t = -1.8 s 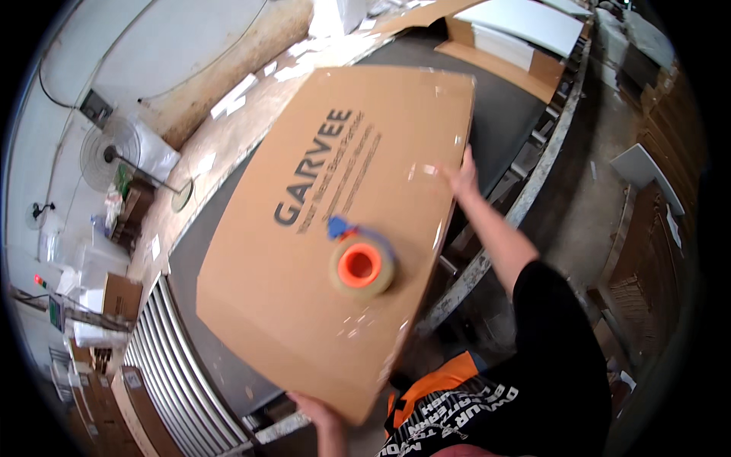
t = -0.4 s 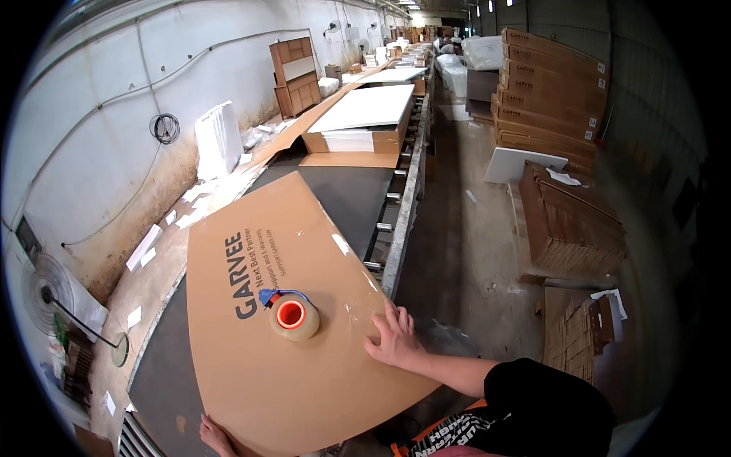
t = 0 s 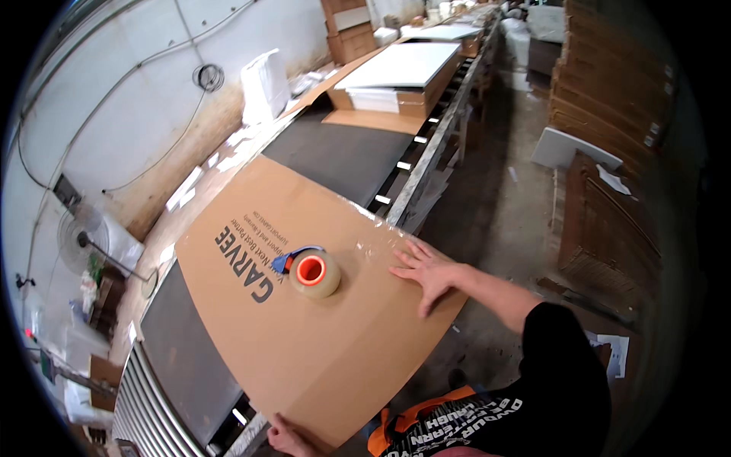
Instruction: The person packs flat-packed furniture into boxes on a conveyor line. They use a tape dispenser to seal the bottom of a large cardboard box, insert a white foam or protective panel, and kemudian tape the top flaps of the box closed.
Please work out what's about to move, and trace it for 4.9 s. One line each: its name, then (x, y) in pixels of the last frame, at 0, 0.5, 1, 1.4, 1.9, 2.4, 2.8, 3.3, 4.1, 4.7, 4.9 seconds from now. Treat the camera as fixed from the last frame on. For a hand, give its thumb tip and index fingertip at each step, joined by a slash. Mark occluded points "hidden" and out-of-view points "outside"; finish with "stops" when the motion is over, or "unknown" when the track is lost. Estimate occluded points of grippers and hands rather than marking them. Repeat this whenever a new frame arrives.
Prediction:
large GARVEE cardboard box: (308, 291) (305, 272) (302, 271) (280, 270) (283, 268) (285, 265) (290, 261) (279, 281) (283, 284) (302, 246) (303, 241)
blue and orange tape dispenser: (310, 270) (310, 270) (310, 270) (310, 270) (351, 195) (409, 237) (443, 294) (388, 354) (372, 403) (444, 203) (439, 216)
left hand: (275, 416)/(277, 424) (320, 389)/(283, 383) (351, 325)/(333, 291) (381, 301)/(353, 262) (395, 300)/(373, 255) (384, 304)/(359, 264) (381, 296)/(356, 259) (314, 405)/(284, 375) (316, 405)/(276, 377) (404, 256)/(377, 227) (405, 258)/(379, 227)
right hand: (423, 316)/(392, 267) (399, 298)/(384, 268) (439, 254)/(425, 261) (393, 218)/(400, 199) (359, 196)/(353, 183) (402, 242)/(397, 233) (425, 318)/(415, 312) (394, 361)/(389, 347) (384, 411)/(377, 404) (452, 199)/(433, 195) (444, 209)/(436, 214)

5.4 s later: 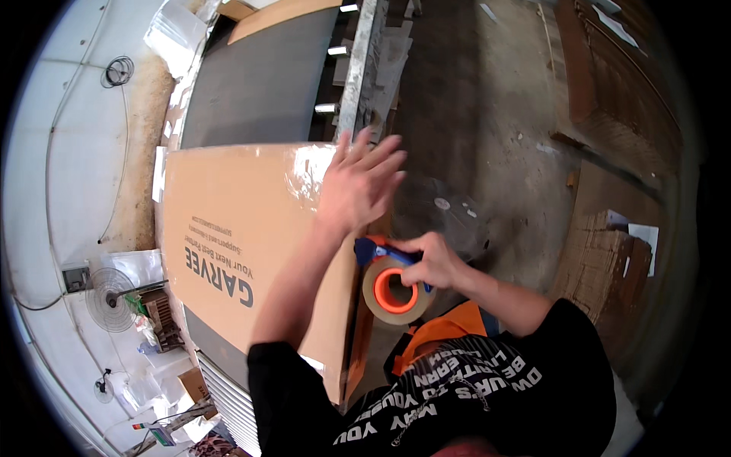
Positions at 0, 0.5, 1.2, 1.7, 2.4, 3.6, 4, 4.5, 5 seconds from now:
large GARVEE cardboard box: (257, 246) (281, 243) (275, 260) (273, 268) (278, 238) (256, 236) (263, 228) (262, 234) (267, 225)
blue and orange tape dispenser: (393, 283) (381, 345) (319, 363) (379, 354) (364, 376) (415, 174) (429, 330) (410, 113) (501, 204)
left hand: (395, 175)/(399, 153) (376, 275)/(368, 264) (350, 374)/(359, 367) (349, 381)/(348, 364) (339, 369)/(346, 367) (363, 140)/(338, 126) (362, 138)/(366, 161) (362, 139)/(336, 129) (359, 127)/(324, 110)
right hand: (404, 277)/(388, 244) (387, 353)/(377, 319) (322, 384)/(319, 368) (392, 365)/(383, 337) (370, 388)/(360, 376) (415, 145)/(383, 160) (451, 302)/(435, 304) (418, 87)/(387, 88) (486, 180)/(463, 205)

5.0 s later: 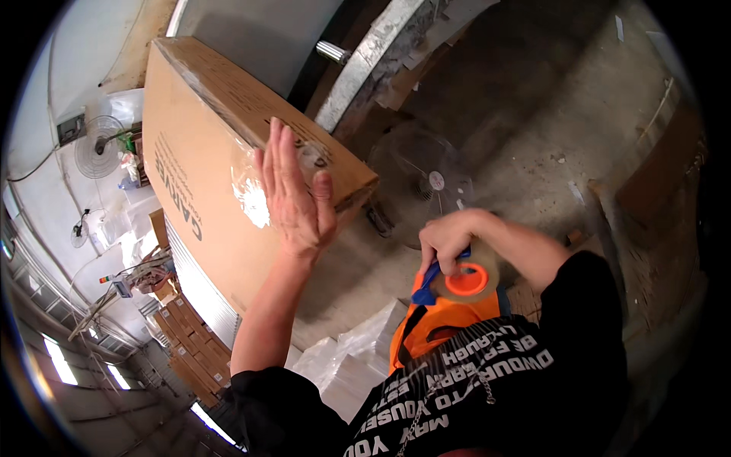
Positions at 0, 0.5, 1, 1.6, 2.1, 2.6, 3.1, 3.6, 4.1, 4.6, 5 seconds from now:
large GARVEE cardboard box: (228, 166) (229, 178) (229, 178) (229, 178) (220, 161) (226, 178) (229, 178) (206, 179) (169, 1) stops
blue and orange tape dispenser: (458, 278) (464, 296) (454, 373) (461, 268) (423, 262) (412, 287) (379, 270) (543, 243) (651, 166) (671, 78) hidden
left hand: (324, 170)/(284, 126) (343, 159)/(326, 128) (423, 301)/(433, 304) (350, 167)/(336, 162) (333, 183)/(318, 167) (347, 192)/(333, 175) (346, 178)/(333, 158) (359, 163)/(352, 159) (395, 101)/(389, 113) unknown
right hand: (455, 263)/(418, 262) (504, 272)/(465, 255) (494, 355)/(477, 316) (438, 270)/(431, 224) (412, 267)/(398, 222) (405, 286)/(396, 239) (358, 286)/(348, 273) (537, 238)/(540, 200) (648, 171)/(651, 150) (669, 85)/(670, 75) unknown

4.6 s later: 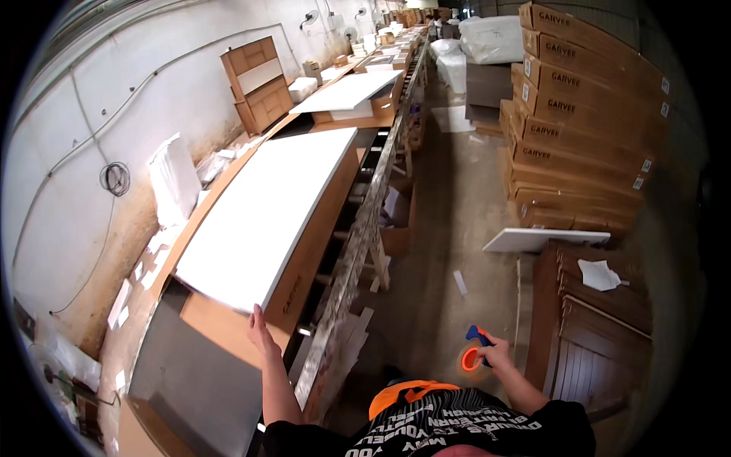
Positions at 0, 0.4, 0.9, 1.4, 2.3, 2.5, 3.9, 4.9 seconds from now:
blue and orange tape dispenser: (474, 352) (433, 295) (372, 142) (332, 146) (349, 138) (357, 151) (351, 149) (351, 149)
large GARVEE cardboard box: (280, 240) (280, 240) (280, 240) (280, 240) (280, 240) (280, 240) (280, 240) (208, 249)
left hand: (257, 311)/(258, 316) (259, 323)/(261, 329) (257, 350)/(251, 358) (264, 330)/(251, 360) (317, 265)/(285, 266) (327, 252)/(297, 245) (339, 214)/(318, 207) (339, 223)/(312, 210)
right hand: (476, 356)/(480, 335) (440, 295)/(441, 277) (382, 150)/(375, 145) (337, 147)/(331, 147) (358, 142)/(353, 144) (358, 147)/(359, 147) (279, 149)/(283, 145) (278, 159)/(280, 158)

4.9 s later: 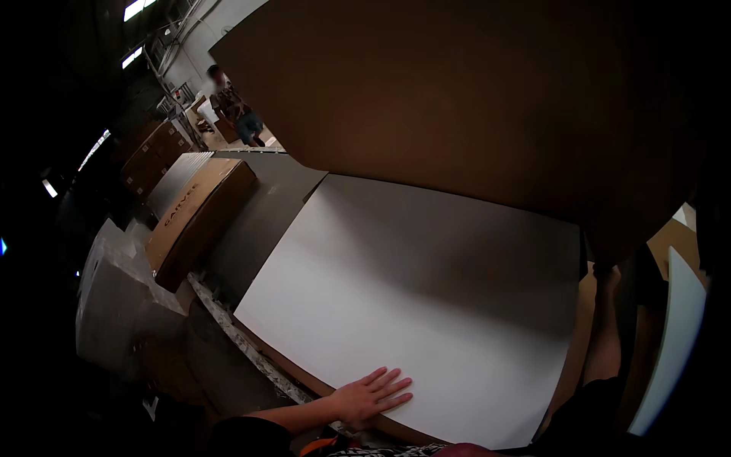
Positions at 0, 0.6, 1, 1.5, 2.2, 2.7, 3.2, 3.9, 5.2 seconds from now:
blue and orange tape dispenser: (547, 446) (547, 446) (547, 446) (547, 446) (547, 446) (547, 446) (547, 446) (564, 421) outside
large GARVEE cardboard box: (434, 200) (456, 296) (455, 301) (446, 315) (451, 322) (470, 333) (484, 348) (489, 329) (438, 335)
white foam panel: (417, 308) (383, 404) hidden hidden hidden hidden hidden hidden hidden
left hand: (372, 423)/(410, 392) (362, 446)/(376, 451) (369, 411)/(412, 379) (375, 411)/(415, 389) (392, 421)/(429, 407) (512, 192)/(500, 179) (516, 241)/(528, 231) (415, 436)/(457, 416) (441, 440)/(476, 411)
right hand: (599, 270)/(600, 274) (471, 419)/(492, 397) (458, 434)/(476, 420) (461, 445)/(478, 440) (463, 437)/(475, 432) (461, 449)/(467, 442) (458, 451)/(465, 445) (547, 423)/(554, 427) outside

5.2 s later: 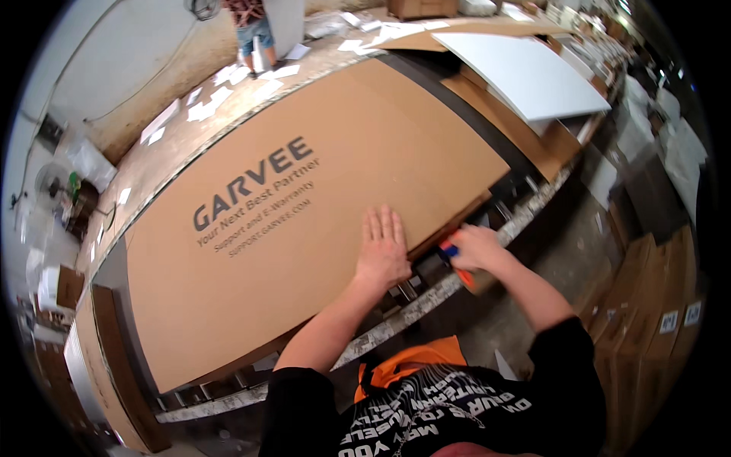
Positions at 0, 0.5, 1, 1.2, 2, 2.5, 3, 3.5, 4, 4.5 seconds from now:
blue and orange tape dispenser: (464, 263) (455, 295) (315, 250) (336, 289) (379, 359) (194, 319) (265, 390) (264, 397) (267, 396) (306, 340)
large GARVEE cardboard box: (308, 217) (300, 223) (288, 229) (287, 229) (272, 240) (273, 240) (268, 250) (273, 244) stops
left hand: (407, 262)/(392, 215) (308, 329)/(297, 288) (314, 319)/(314, 285) (316, 321)/(318, 289) (236, 369)/(214, 342) (242, 357)/(223, 342) (237, 360)/(220, 349) (235, 374)/(249, 369) (242, 380)/(251, 377) (199, 372)/(197, 373)
right hand: (460, 260)/(464, 249) (454, 300)/(452, 283) (306, 248)/(314, 229) (330, 282)/(341, 269) (379, 360)/(383, 343) (191, 323)/(195, 305) (263, 388)/(270, 378) (289, 404)/(253, 398) (300, 398)/(263, 400) (345, 342)/(306, 340)

